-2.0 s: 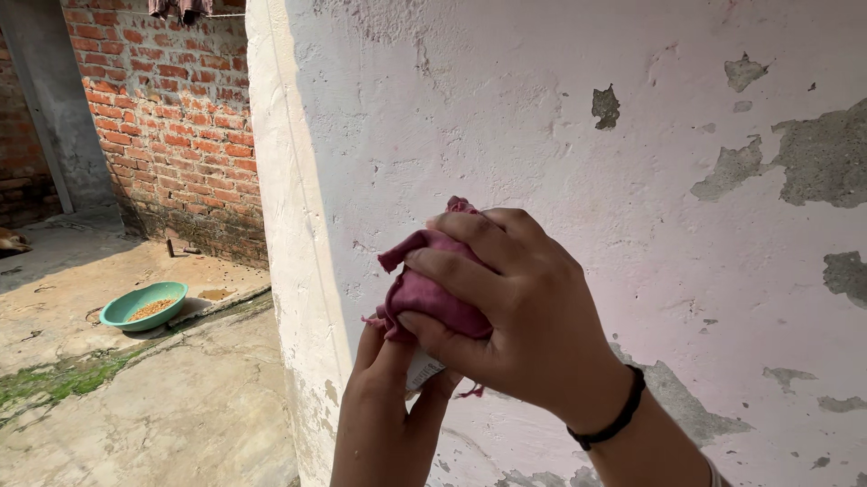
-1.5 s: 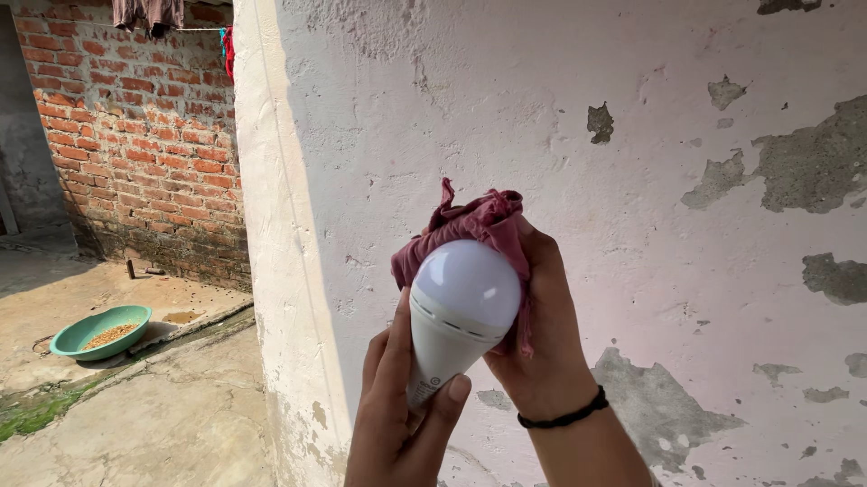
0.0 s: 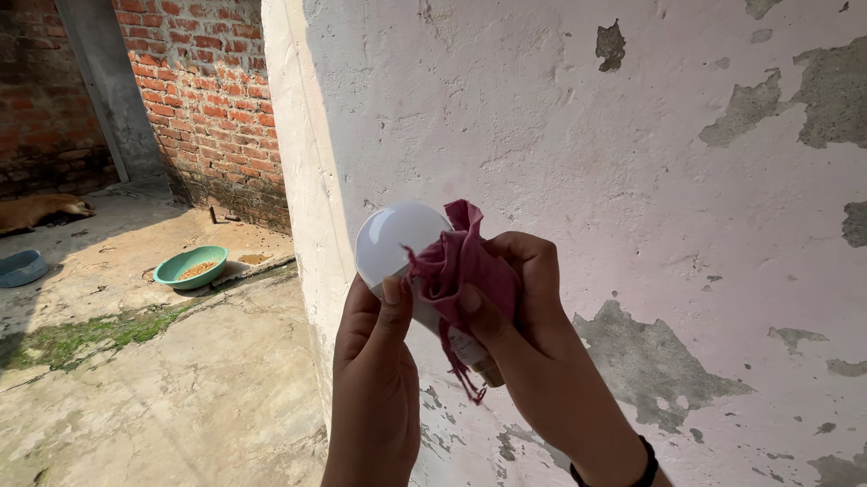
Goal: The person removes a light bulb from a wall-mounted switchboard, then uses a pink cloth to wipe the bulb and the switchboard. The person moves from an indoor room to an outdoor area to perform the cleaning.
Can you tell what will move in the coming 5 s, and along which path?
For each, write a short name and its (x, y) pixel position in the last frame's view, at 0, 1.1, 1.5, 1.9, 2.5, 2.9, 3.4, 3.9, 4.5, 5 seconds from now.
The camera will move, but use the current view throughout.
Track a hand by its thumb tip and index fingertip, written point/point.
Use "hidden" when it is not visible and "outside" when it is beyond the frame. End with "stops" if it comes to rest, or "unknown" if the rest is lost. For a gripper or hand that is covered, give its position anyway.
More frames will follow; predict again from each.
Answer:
white LED light bulb: (413, 264) (444, 279) (415, 289) (309, 241) (336, 252) (327, 244) (365, 300) (340, 220) (346, 238) (419, 286)
pink cloth: (463, 277) (502, 308) (453, 337) (381, 280) (417, 328) (388, 291) (430, 232) (339, 288) (356, 301) (428, 170)
left hand: (390, 278)/(411, 246) (424, 303)/(430, 264) (355, 285)/(393, 257) (258, 255)/(313, 231) (268, 257)/(319, 232) (267, 262)/(331, 241) (283, 261)/(383, 252) (279, 247)/(384, 201) (282, 246)/(384, 224) (367, 250)/(415, 239)
right hand: (461, 301)/(477, 256) (478, 347)/(507, 266) (464, 241)/(437, 251) (354, 349)/(320, 311) (417, 256)/(394, 256) (376, 342)/(349, 305) (410, 257)/(400, 203) (349, 346)/(308, 306) (338, 358)/(329, 272) (426, 169)/(417, 125)

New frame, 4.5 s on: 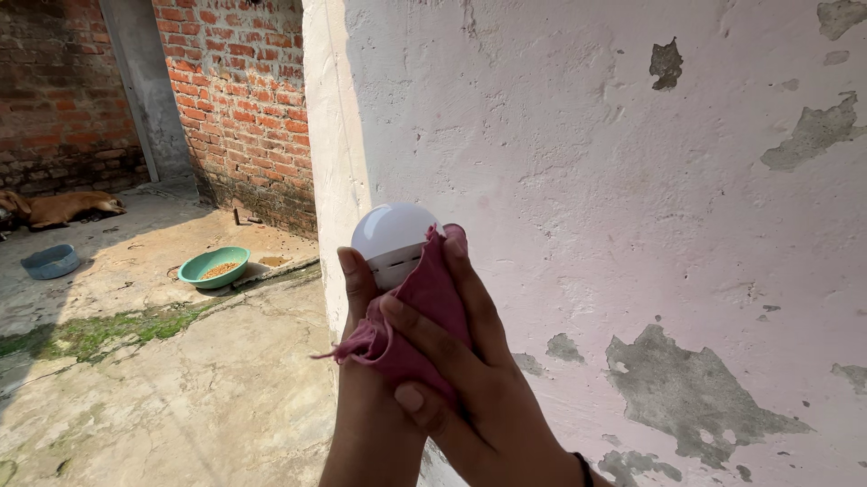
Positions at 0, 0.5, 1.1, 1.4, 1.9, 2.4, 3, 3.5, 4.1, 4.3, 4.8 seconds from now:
white LED light bulb: (397, 250) (469, 302) (451, 238) (493, 332) (490, 324) (469, 360) (422, 333) (516, 354) (513, 348) (512, 346) (453, 305)
pink cloth: (417, 318) (490, 186) (473, 277) (529, 242) (545, 265) (484, 314) (485, 312) (510, 295) (469, 340) (523, 268) (498, 273)
left hand: (334, 256)/(434, 238) (422, 263)/(463, 254) (416, 281)/(449, 259) (456, 290)/(490, 311) (498, 364)/(476, 335) (490, 390)/(466, 350) (447, 369)/(423, 315) (473, 404)/(469, 328) (472, 379)/(445, 314) (506, 409)/(469, 320) (476, 353)/(454, 311)
right hand: (399, 376)/(391, 286) (493, 185)/(479, 140) (457, 307)/(479, 234) (513, 259)/(498, 195) (521, 283)/(530, 221) (461, 315)/(466, 298) (477, 388)/(439, 364) (491, 268)/(458, 283) (483, 381)/(452, 320) (533, 270)/(471, 255) (476, 304)/(520, 228)

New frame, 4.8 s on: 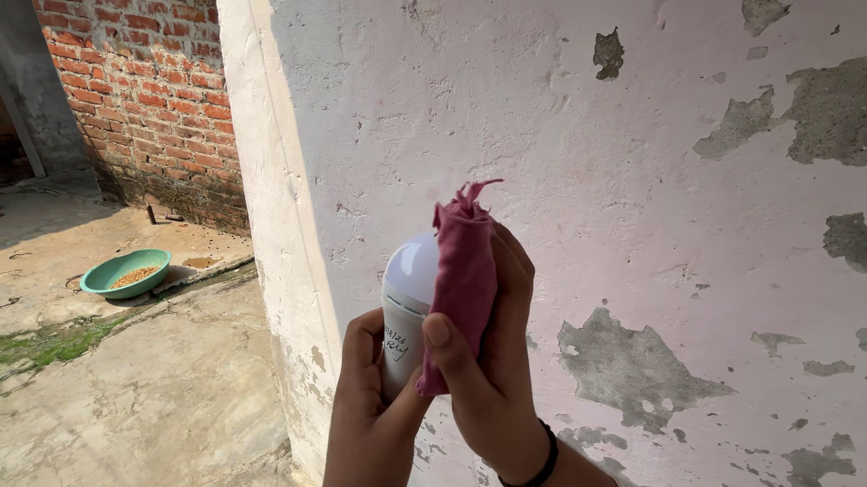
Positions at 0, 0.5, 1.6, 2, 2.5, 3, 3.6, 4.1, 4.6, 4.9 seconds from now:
white LED light bulb: (408, 308) (455, 345) (404, 335) (404, 322) (405, 306) (405, 290) (403, 311) (406, 333) (404, 354) (432, 340)
pink cloth: (461, 277) (451, 266) (457, 330) (430, 330) (434, 327) (442, 344) (461, 323) (461, 309) (456, 300) (490, 318)
left hand: (436, 357)/(409, 313) (461, 395)/(418, 311) (415, 362)/(367, 285) (408, 364)/(395, 318) (410, 365)/(393, 315) (420, 368)/(381, 282) (453, 359)/(433, 303) (446, 358)/(394, 277) (422, 371)/(387, 290) (414, 381)/(401, 300)
right hand: (440, 314)/(480, 227) (466, 236)/(425, 255) (439, 335)/(433, 296) (393, 388)/(406, 358) (410, 392)/(414, 361) (410, 407)/(408, 345) (461, 342)/(453, 294) (435, 358)/(429, 314) (436, 352)/(427, 319) (459, 300)/(436, 275)

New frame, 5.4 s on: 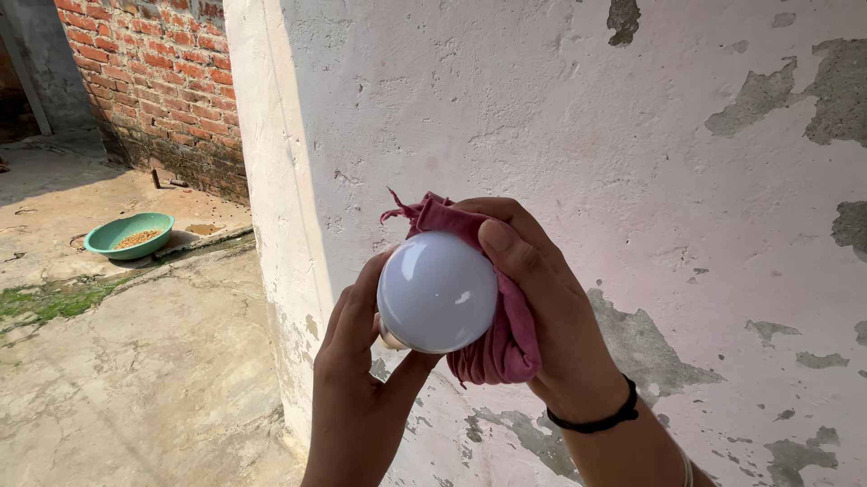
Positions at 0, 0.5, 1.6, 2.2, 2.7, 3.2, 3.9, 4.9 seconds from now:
white LED light bulb: (435, 294) (416, 286) (426, 256) (495, 299) (586, 296) (648, 250) (562, 201) (606, 211)
pink cloth: (499, 298) (473, 272) (476, 342) (561, 333) (633, 323) (670, 281) (622, 247) (648, 241)
left hand: (443, 341)/(392, 251) (440, 326)/(380, 248) (451, 310)/(447, 264) (508, 276)/(481, 236) (593, 267)/(561, 225) (685, 225)/(635, 180) (573, 172)/(556, 154) (621, 186)/(587, 180)
right hand: (501, 224)/(453, 214) (477, 244)/(449, 214) (433, 374)/(466, 271) (526, 378)/(554, 254) (632, 329)/(610, 262) (636, 350)/(661, 219) (597, 294)/(686, 187) (613, 284)/(701, 174)

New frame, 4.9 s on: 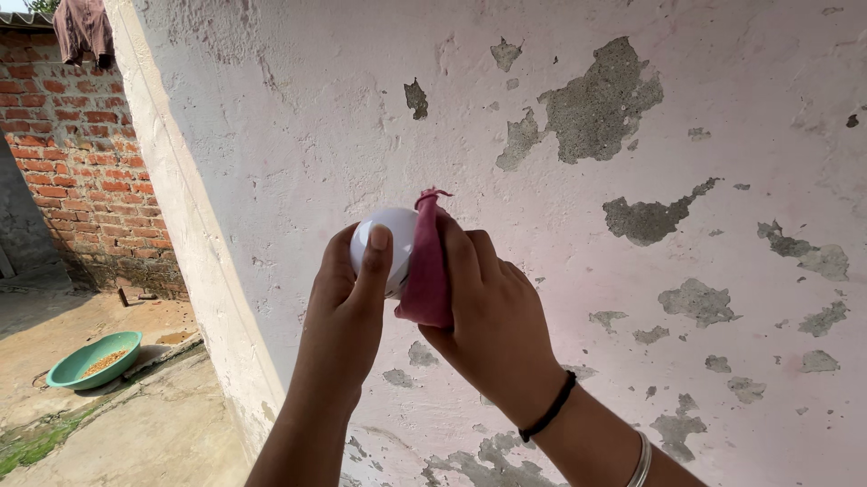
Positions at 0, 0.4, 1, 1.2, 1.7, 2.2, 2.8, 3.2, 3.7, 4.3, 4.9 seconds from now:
white LED light bulb: (390, 252) (386, 273) (410, 263) (424, 287) (375, 267) (388, 277) (426, 239) (457, 320) (416, 325) (362, 332) (300, 255)
pink cloth: (427, 268) (440, 302) (472, 312) (469, 329) (454, 302) (466, 312) (448, 298) (515, 233) (433, 324) (337, 251) (259, 276)
left hand: (373, 233)/(384, 230) (360, 254)/(373, 216) (404, 262)/(375, 223) (411, 256)/(378, 233) (356, 245)/(333, 247) (357, 251)/(390, 253) (422, 275)/(408, 247) (499, 340)/(443, 284) (422, 367)/(392, 333) (365, 370)/(323, 295) (303, 331)/(285, 266)
right hand: (416, 308)/(445, 211) (408, 356)/(413, 230) (444, 266)/(424, 262) (483, 237)/(435, 259) (440, 333)/(452, 298) (465, 315)/(458, 288) (444, 329)/(449, 278) (513, 240)/(490, 221) (410, 409)/(397, 347) (340, 272)/(325, 246) (201, 319)/(268, 218)

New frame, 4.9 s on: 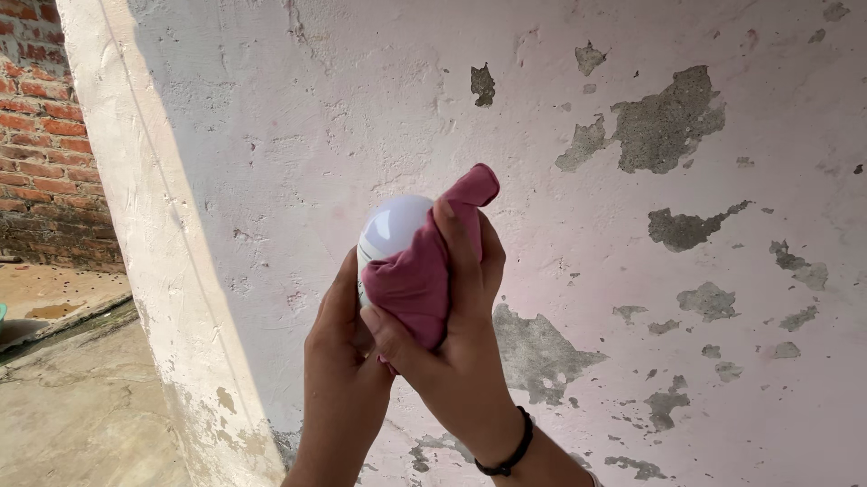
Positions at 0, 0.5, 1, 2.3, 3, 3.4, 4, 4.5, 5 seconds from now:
white LED light bulb: (390, 241) (445, 304) (461, 247) (522, 258) (405, 247) (447, 247) (489, 123) (540, 2) outside
pink cloth: (423, 271) (459, 227) (519, 260) (577, 286) (473, 300) (474, 356) (782, 99) outside outside
left hand: (400, 323)/(365, 251) (459, 348)/(431, 265) (476, 318)/(449, 243) (509, 308)/(489, 253) (377, 232)/(376, 164) (373, 255)/(463, 200) (508, 1)/(469, 53) outside outside
right hand: (354, 317)/(431, 207) (487, 198)/(433, 209) (459, 287)/(528, 204) (559, 312)/(573, 209) (445, 352)/(437, 233) (520, 253)/(429, 269) outside/(795, 46) outside outside

